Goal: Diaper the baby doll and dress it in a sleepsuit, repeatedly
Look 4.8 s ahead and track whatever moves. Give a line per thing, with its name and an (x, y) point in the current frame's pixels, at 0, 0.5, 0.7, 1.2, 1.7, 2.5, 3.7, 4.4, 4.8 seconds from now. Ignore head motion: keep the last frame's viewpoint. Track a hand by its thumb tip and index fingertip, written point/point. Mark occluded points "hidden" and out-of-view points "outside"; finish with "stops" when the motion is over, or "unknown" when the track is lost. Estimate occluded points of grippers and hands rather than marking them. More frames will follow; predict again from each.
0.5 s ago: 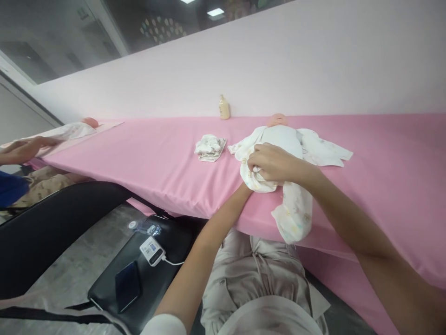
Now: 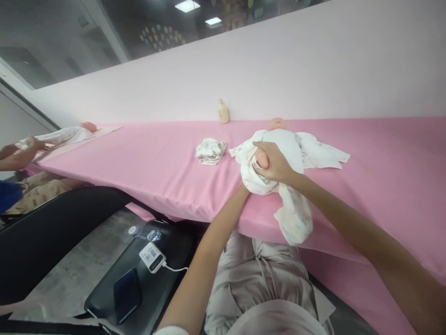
white patterned baby pants: (282, 191) (282, 196) (280, 189) (279, 191) (284, 194) (285, 190) (279, 185) (277, 182) (275, 179)
right hand: (254, 166)/(251, 145) (266, 190)/(257, 168) (280, 165)/(274, 157) (277, 173)/(274, 165) (277, 161)/(281, 166) (282, 157)/(281, 163) (283, 159)/(281, 158) (280, 167)/(278, 162) (281, 169)/(277, 159)

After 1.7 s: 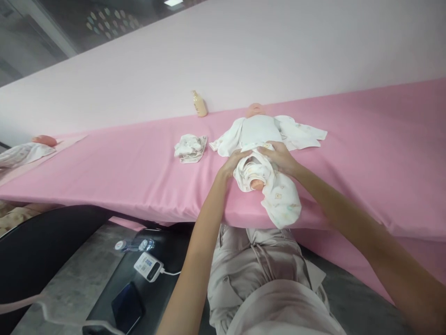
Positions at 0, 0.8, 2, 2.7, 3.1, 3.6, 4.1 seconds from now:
white patterned baby pants: (268, 181) (269, 178) (264, 173) (261, 170) (259, 168) stops

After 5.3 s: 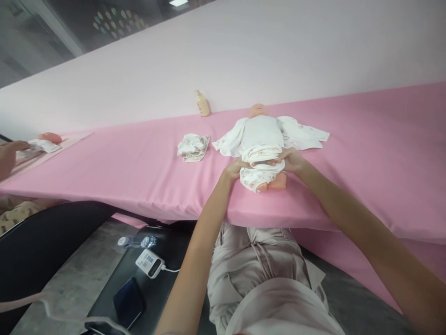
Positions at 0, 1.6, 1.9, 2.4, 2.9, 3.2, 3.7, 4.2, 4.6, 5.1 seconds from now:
baby doll: (262, 137) (268, 132) (265, 132) (266, 131) (266, 127) (266, 130) (265, 131) (264, 136) stops
white patterned baby pants: (262, 167) (270, 166) (267, 164) (280, 165) (278, 160) (277, 163) (281, 162) (276, 173) stops
left hand: (255, 167)/(261, 156) (273, 163)/(267, 158) (268, 152)/(267, 144) (270, 162)/(283, 148) (270, 152)/(275, 136) (270, 152)/(274, 145) (284, 164)/(279, 164) (300, 156)/(297, 156) (273, 154)/(272, 155) (261, 149)/(261, 146)
right hand: (276, 159)/(274, 157) (272, 154)/(273, 148) (277, 153)/(273, 147) unknown

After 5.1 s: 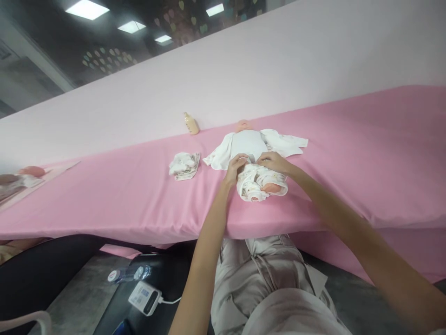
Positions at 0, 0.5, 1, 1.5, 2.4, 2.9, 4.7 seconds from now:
white patterned baby pants: (261, 181) (260, 180) (261, 178) (257, 178) (262, 168) (261, 170) (259, 178)
left hand: (247, 161)/(248, 158) (250, 169)/(253, 162) (241, 168)/(239, 171) (241, 170)/(240, 173) (240, 156)/(241, 155) (237, 158)/(234, 164) (236, 157)/(233, 159)
right hand: (255, 163)/(256, 166) (257, 162)/(258, 162) (261, 161)/(268, 162) (257, 161)/(263, 162) (274, 144)/(275, 152) (271, 151)/(278, 152) (269, 149)/(274, 152)

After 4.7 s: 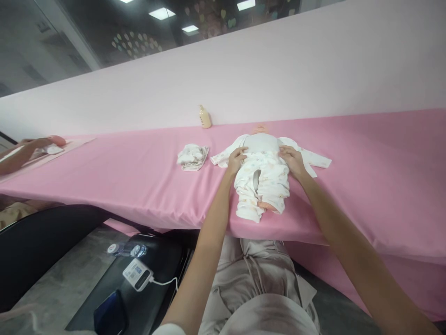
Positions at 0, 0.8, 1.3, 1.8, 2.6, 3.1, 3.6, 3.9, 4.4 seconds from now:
white patterned baby pants: (263, 181) (265, 180) (267, 181) (271, 187) (270, 187) (272, 185) (268, 188) (268, 189) (269, 204)
white long-sleeved baby top: (296, 150) (296, 150) (296, 150) (296, 150) (296, 150) (296, 150) (296, 150) (296, 150) (284, 152)
left hand: (244, 157)/(241, 158) (246, 154)/(248, 158) (242, 151)/(244, 159) (247, 155)/(242, 162) (249, 151)/(244, 160) (244, 151)/(251, 150) (244, 153)/(245, 156) (246, 150)/(242, 155) (233, 154)/(228, 156)

